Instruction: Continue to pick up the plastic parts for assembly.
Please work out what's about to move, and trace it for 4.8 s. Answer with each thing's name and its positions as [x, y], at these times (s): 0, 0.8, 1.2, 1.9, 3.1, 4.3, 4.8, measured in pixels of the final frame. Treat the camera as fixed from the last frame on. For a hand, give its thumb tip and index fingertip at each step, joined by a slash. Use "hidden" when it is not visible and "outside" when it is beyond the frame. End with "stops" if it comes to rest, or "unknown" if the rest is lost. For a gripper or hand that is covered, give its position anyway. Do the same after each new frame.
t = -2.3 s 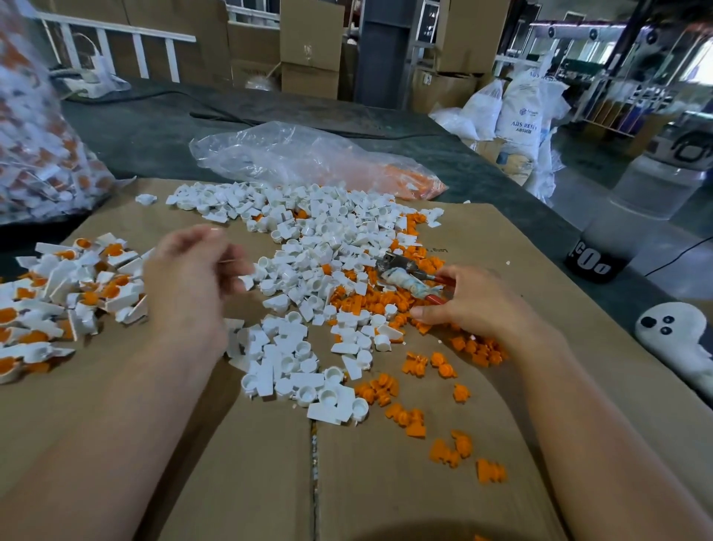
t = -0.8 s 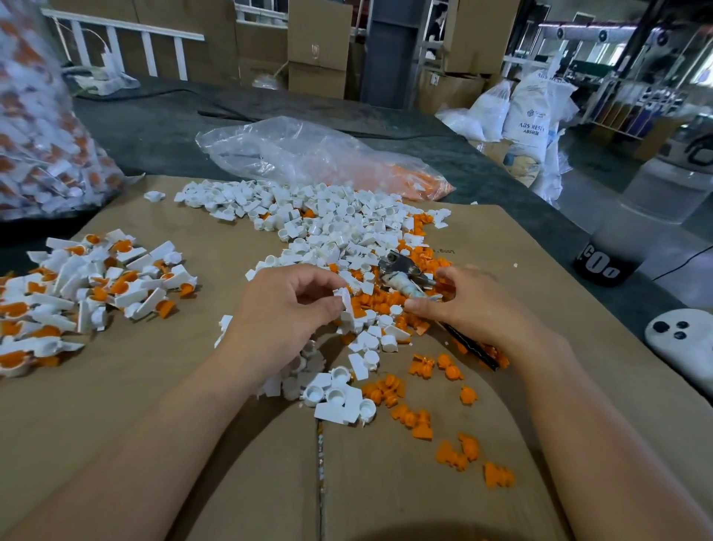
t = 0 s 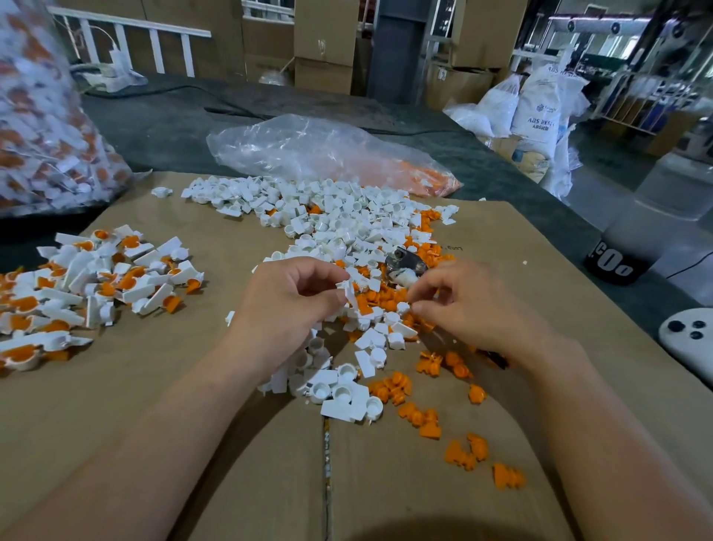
white plastic part: [348, 293] [350, 296] [351, 298] [361, 300] [359, 302] [362, 295] [357, 294]
left hand: [349, 292]/[354, 276] [351, 297]/[357, 279] [352, 297]/[359, 281] [359, 305]/[367, 288] [361, 309]/[371, 290] [358, 299]/[358, 290] [365, 303]/[360, 299]
right hand: [405, 301]/[399, 302] [396, 336]/[386, 317] [399, 323]/[405, 318] [370, 288]/[371, 284] [363, 300]/[363, 302] [362, 305]/[358, 274] [355, 311]/[356, 283]

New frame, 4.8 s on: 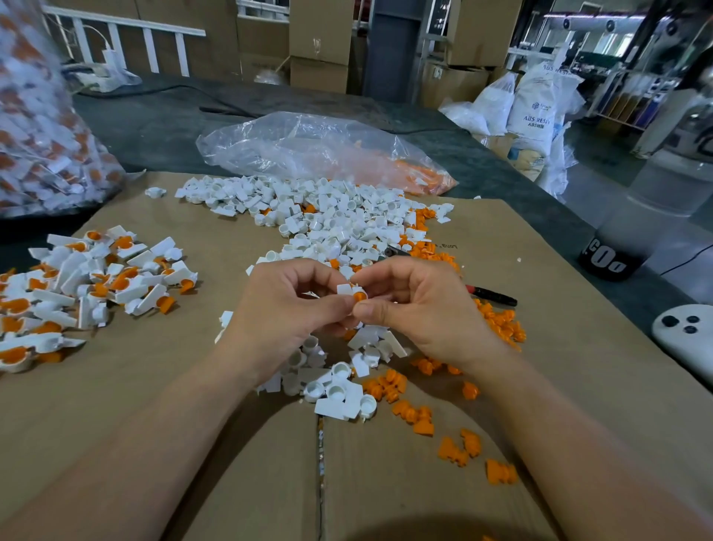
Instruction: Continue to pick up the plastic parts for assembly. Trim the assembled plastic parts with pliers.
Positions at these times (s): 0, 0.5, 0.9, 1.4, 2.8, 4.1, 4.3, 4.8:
white plastic part: [350, 293] [341, 295] [341, 290] [340, 289] [347, 293] [330, 278] stops
orange plastic part: [360, 297] [352, 297] [349, 291] [347, 290] [356, 297] [338, 277] [339, 277] [335, 271]
left hand: [358, 302]/[352, 298] [348, 309]/[345, 303] [346, 302]/[343, 300] [344, 302]/[342, 296] [356, 301]/[353, 297] [336, 283]/[328, 275] stops
right hand: [347, 311]/[348, 283] [345, 306]/[340, 258] [349, 306]/[337, 270] [344, 306]/[337, 258] [351, 282]/[355, 307] [420, 305]/[437, 277] [419, 332]/[446, 290] [438, 305]/[452, 280]

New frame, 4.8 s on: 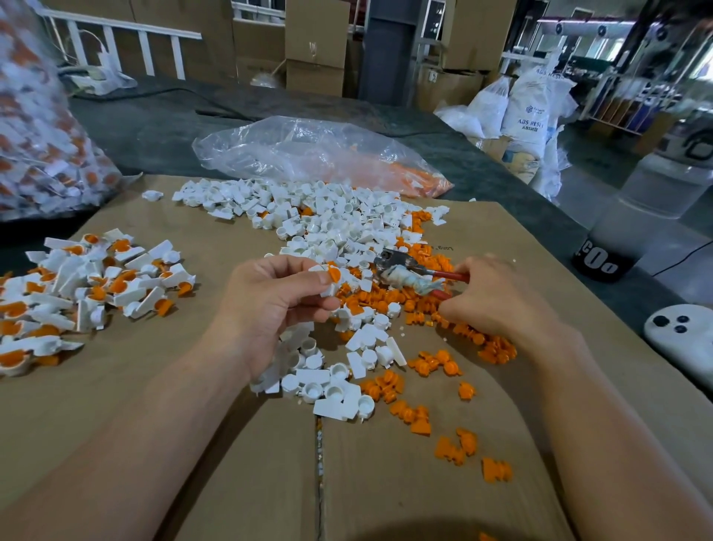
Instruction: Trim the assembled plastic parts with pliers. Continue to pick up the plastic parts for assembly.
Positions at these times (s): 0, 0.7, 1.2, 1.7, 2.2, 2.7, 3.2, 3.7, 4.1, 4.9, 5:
red-handled pliers with taped grip: [419, 279] [376, 261] [364, 268] [359, 274] [352, 278] [350, 280] [377, 266] [404, 275] [404, 282] [399, 288] [400, 289]
white plastic part: [328, 277] [290, 248] [296, 251] [294, 249] [291, 254] [290, 257] [265, 231] hidden hidden hidden hidden
orange plastic part: [334, 273] [298, 245] [305, 247] [302, 248] [299, 253] [298, 254] [261, 226] hidden hidden hidden hidden
left hand: [336, 281]/[327, 276] [299, 249]/[294, 250] [302, 251]/[300, 251] [306, 251]/[303, 250] [301, 259]/[300, 258] [299, 260]/[298, 260] [265, 231]/[274, 237] [112, 248]/[135, 249] [259, 223]/[256, 228] [338, 301]/[332, 302] [336, 284]/[332, 287]
right hand: [435, 306]/[449, 281] [383, 286]/[390, 255] [366, 297]/[372, 266] [358, 304]/[375, 293] [351, 307]/[380, 310] [351, 305]/[373, 307] [372, 290]/[385, 256] [395, 300]/[419, 262] [389, 312]/[416, 268] [384, 321]/[411, 276] [385, 315]/[411, 273]

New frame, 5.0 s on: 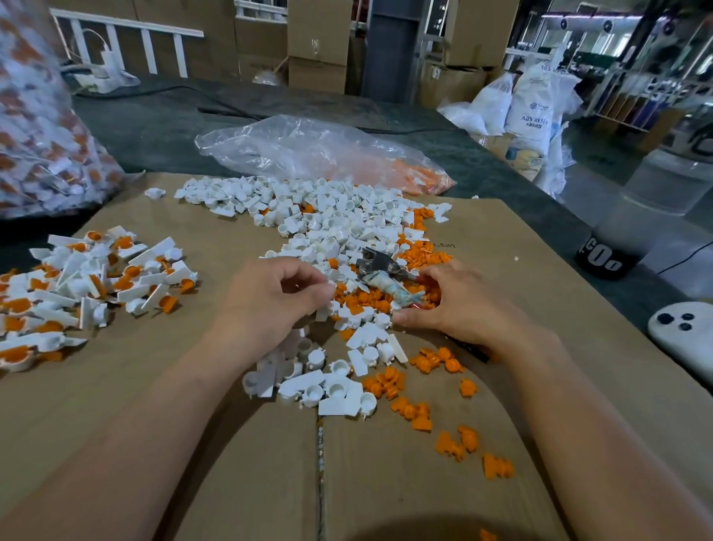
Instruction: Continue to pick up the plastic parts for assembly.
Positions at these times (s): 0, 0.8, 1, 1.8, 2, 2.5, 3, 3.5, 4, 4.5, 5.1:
white plastic part: [325, 294] [331, 283] [329, 284] [334, 294] [335, 291] [348, 291] [339, 284] [349, 295] [344, 290] [343, 284] [347, 288]
orange plastic part: hidden hidden [421, 362] [365, 293] [355, 301] [356, 295] [351, 292] [359, 299] [353, 295] [353, 290] [357, 295]
left hand: [337, 281]/[333, 284] [341, 286]/[335, 272] [340, 293]/[335, 272] [354, 322]/[351, 289] [344, 310]/[345, 283] [353, 308]/[357, 281] [346, 298]/[354, 272] [357, 302]/[366, 281] [353, 302]/[359, 283] [348, 298]/[357, 278] [362, 299]/[356, 294]
right hand: [386, 312]/[413, 270] [380, 340]/[383, 324] [411, 383]/[394, 346] [363, 284]/[343, 264] [350, 293]/[356, 289] [351, 295]/[361, 293] [348, 298]/[344, 280] [358, 300]/[366, 303] [346, 303]/[356, 299] [344, 300]/[355, 271] [345, 310]/[344, 276]

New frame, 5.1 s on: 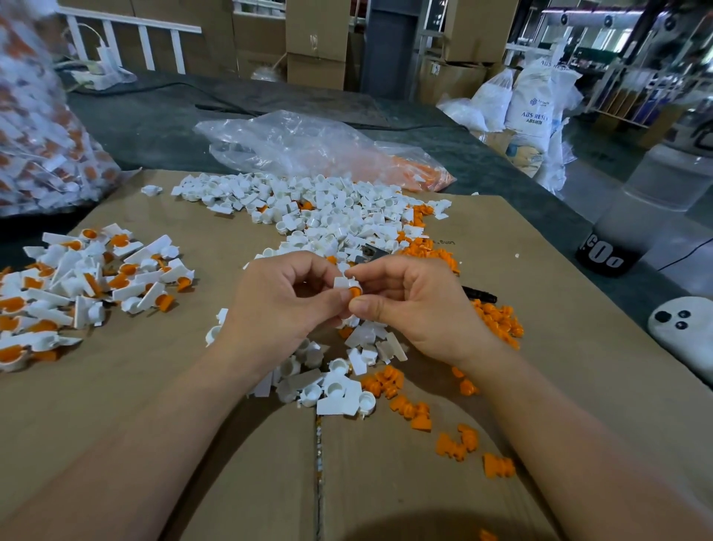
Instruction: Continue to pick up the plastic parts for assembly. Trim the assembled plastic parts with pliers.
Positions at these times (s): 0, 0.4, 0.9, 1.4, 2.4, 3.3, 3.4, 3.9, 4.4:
red-handled pliers with taped grip: [400, 278] [400, 278] [400, 278] [400, 278] [400, 278] [402, 285] [401, 284] [402, 284] [412, 267]
white plastic part: [345, 286] [343, 281] [340, 285] [340, 289] [339, 288] [329, 278] [330, 278] [330, 277] [319, 268]
orange plastic part: [355, 292] [354, 287] [353, 293] [353, 297] [353, 298] [339, 280] [340, 280] [340, 278] [329, 266]
left hand: [361, 296]/[354, 292] [356, 292]/[351, 290] [352, 298]/[348, 298] [354, 306]/[353, 301] [352, 300]/[348, 298] [339, 288]/[335, 284] [341, 287]/[337, 283] [341, 286]/[337, 282] [327, 272]/[325, 269]
right hand: [343, 308]/[342, 274] [341, 304]/[342, 269] [345, 298]/[340, 254] [346, 307]/[341, 285] [350, 280]/[356, 303] [409, 300]/[427, 271] [400, 311]/[423, 273] [408, 320]/[421, 284] [434, 284]/[431, 263]

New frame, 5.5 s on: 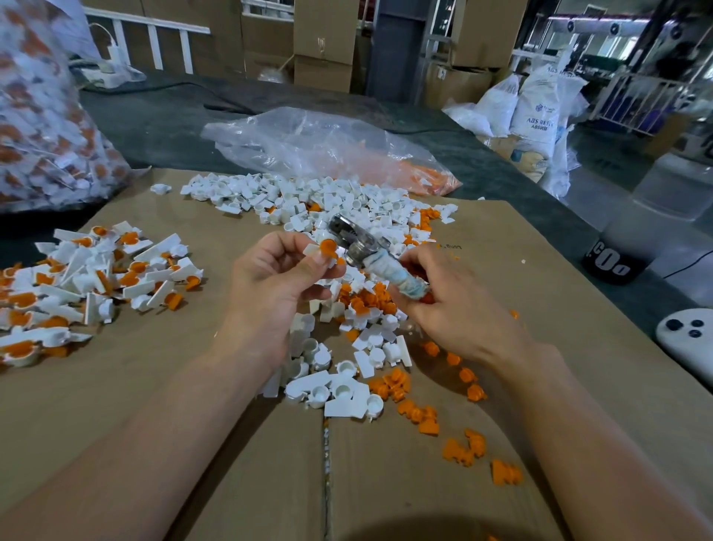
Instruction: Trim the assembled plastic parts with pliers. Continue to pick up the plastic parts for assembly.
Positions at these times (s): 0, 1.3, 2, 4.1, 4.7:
red-handled pliers with taped grip: [387, 265] [370, 279] [363, 280] [419, 280] [417, 280]
white plastic part: [319, 251] [307, 255] [302, 257] hidden hidden
orange plastic part: [328, 248] [317, 253] [312, 255] hidden hidden
left hand: [329, 254]/[320, 250] [318, 254]/[317, 256] [313, 257]/[313, 261] [177, 225]/[187, 224] [317, 308]/[329, 296]
right hand: [383, 285]/[391, 259] [367, 301]/[381, 296] [368, 309]/[377, 298] [400, 304]/[432, 267] [397, 293]/[425, 266]

